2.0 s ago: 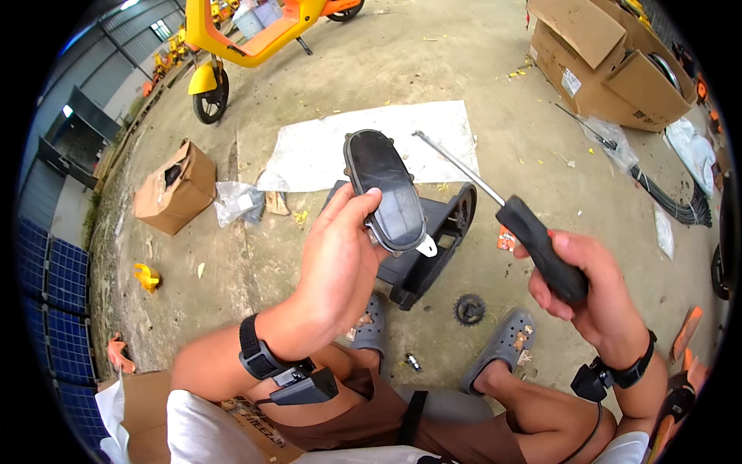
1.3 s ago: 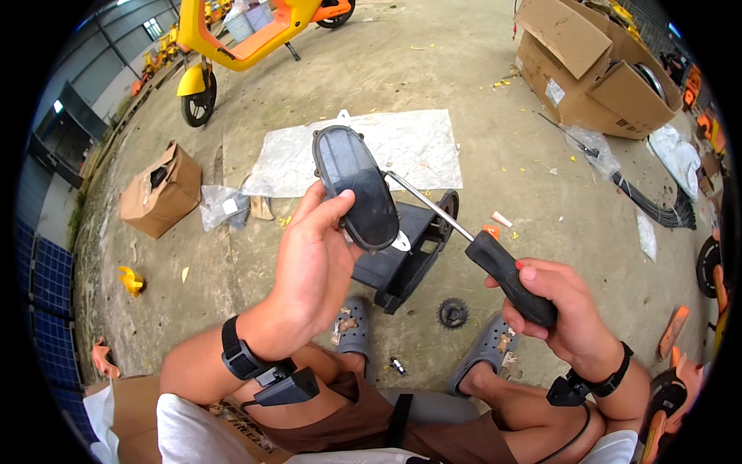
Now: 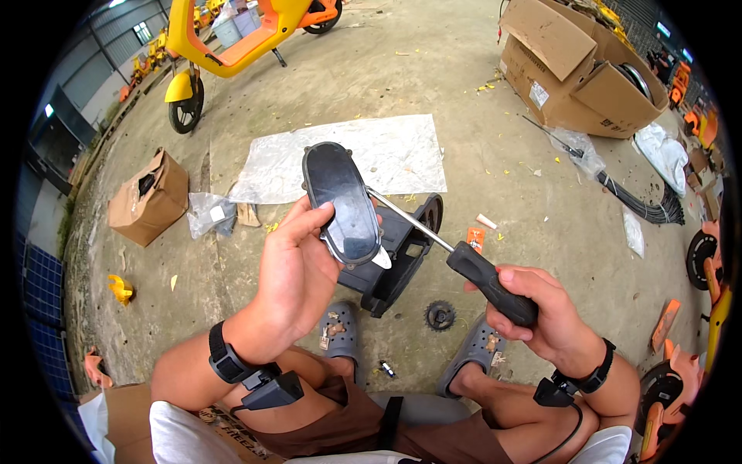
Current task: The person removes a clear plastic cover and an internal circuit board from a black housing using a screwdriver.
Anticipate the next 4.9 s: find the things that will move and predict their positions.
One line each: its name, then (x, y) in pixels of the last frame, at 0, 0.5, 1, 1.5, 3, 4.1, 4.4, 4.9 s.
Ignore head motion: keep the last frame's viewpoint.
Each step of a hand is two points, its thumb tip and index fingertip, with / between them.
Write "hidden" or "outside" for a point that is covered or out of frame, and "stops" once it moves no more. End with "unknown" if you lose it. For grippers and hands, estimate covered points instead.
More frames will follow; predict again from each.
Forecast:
black oval housing with clear cover: (341, 202) (340, 207) (391, 259) (386, 282) (397, 295) (403, 301) stops
black and red screwdriver: (473, 267) (478, 270) (569, 218) (596, 220) (555, 262) (542, 271) stops
left hand: (328, 201)/(351, 187) (324, 202)/(357, 190) (387, 234)/(407, 248) (393, 260)/(403, 272) (405, 281)/(412, 283) (411, 290)/(417, 288) stops
right hand: (508, 270)/(475, 288) (515, 275)/(488, 274) (629, 201)/(602, 161) (665, 214)/(626, 168) (660, 264)/(646, 162) (656, 262)/(664, 200) (654, 257)/(662, 191) (650, 263)/(659, 183)

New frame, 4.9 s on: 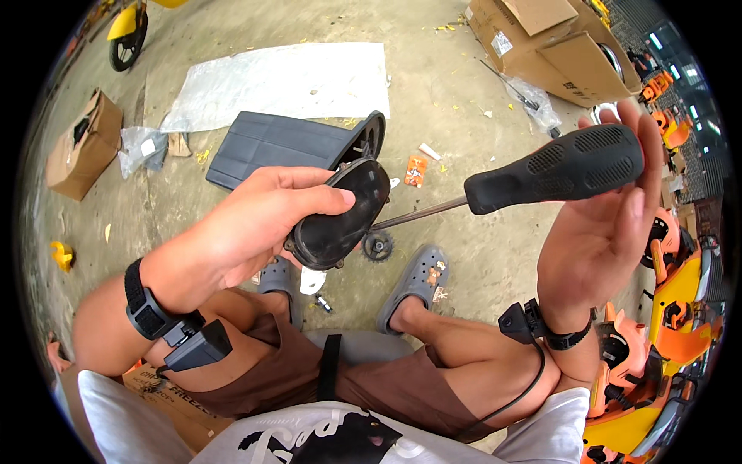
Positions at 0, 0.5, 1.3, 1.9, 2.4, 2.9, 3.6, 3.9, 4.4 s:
black oval housing with clear cover: (341, 213) (337, 213) (335, 214) (342, 215) (385, 197) (376, 214) (372, 401) (371, 373) (391, 379)
black and red screwdriver: (506, 186) (501, 194) (499, 185) (501, 196) (547, 173) (621, 132) outside outside outside
left hand: (350, 197)/(357, 201) (348, 198)/(356, 196) (346, 199)/(354, 201) (352, 198)/(359, 201) (389, 184)/(382, 198) (382, 180)/(390, 192) (361, 409)/(389, 385) (355, 378)/(381, 364) (383, 380)/(407, 373)
right hand: (638, 187)/(644, 116) (642, 193)/(643, 128) (634, 192)/(639, 124) (644, 200)/(642, 142) unknown

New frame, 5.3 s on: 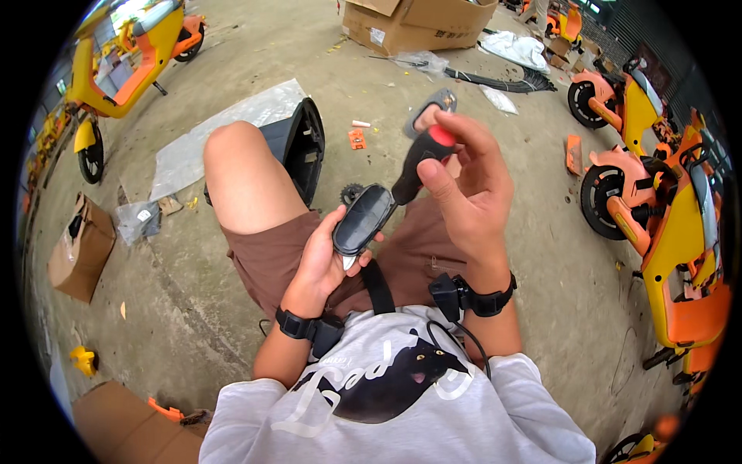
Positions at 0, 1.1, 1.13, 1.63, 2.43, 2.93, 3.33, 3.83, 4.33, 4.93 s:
black oval housing with clear cover: (364, 219) (354, 216) (354, 217) (347, 235) (362, 218) (315, 223) (309, 224) (318, 229) (308, 228) (309, 229)
black and red screwdriver: (414, 176) (421, 174) (417, 178) (520, 191) (496, 205) (347, 184) (354, 179) (343, 199) (345, 196) (338, 196)
left hand: (341, 206)/(374, 215) (328, 199)/(366, 211) (329, 199)/(368, 212) (320, 216)/(368, 229) (339, 202)/(380, 213) (296, 206)/(329, 214) (293, 209)/(321, 217) (298, 213)/(328, 225) (291, 212)/(317, 224) (294, 214)/(319, 225)
right hand: (425, 161)/(435, 116) (475, 149)/(469, 108) (473, 154)/(466, 112) (569, 188)/(570, 125) (537, 211)/(542, 152) (360, 184)/(345, 145) (369, 177)/(355, 141) (353, 197)/(339, 163) (358, 198)/(340, 167) (347, 201)/(336, 169)

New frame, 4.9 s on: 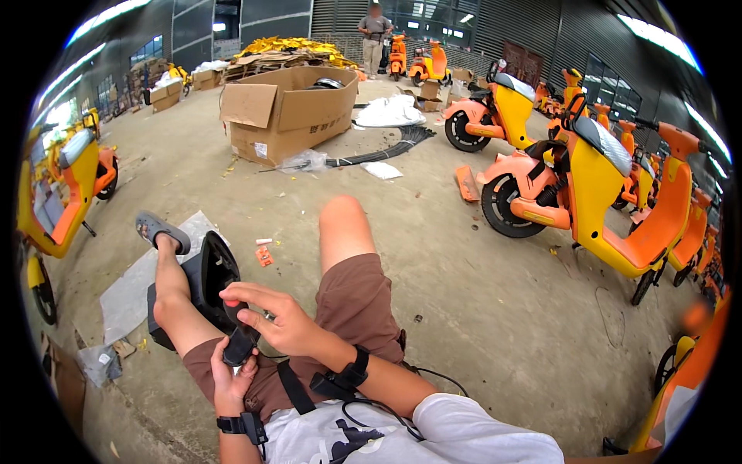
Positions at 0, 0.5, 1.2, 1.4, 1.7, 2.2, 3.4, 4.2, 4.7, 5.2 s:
black and red screwdriver: (236, 314) (239, 316) (247, 311) (251, 307) (252, 306) (246, 310) (250, 309) stops
right hand: (244, 316)/(227, 294) (241, 320)/(229, 288) (251, 314)/(245, 287) (255, 303)/(252, 280) (258, 302)/(250, 282) (249, 306)/(246, 286) (251, 312)/(249, 283) (259, 300)/(263, 275) (253, 308)/(259, 278) (255, 303)/(262, 265)

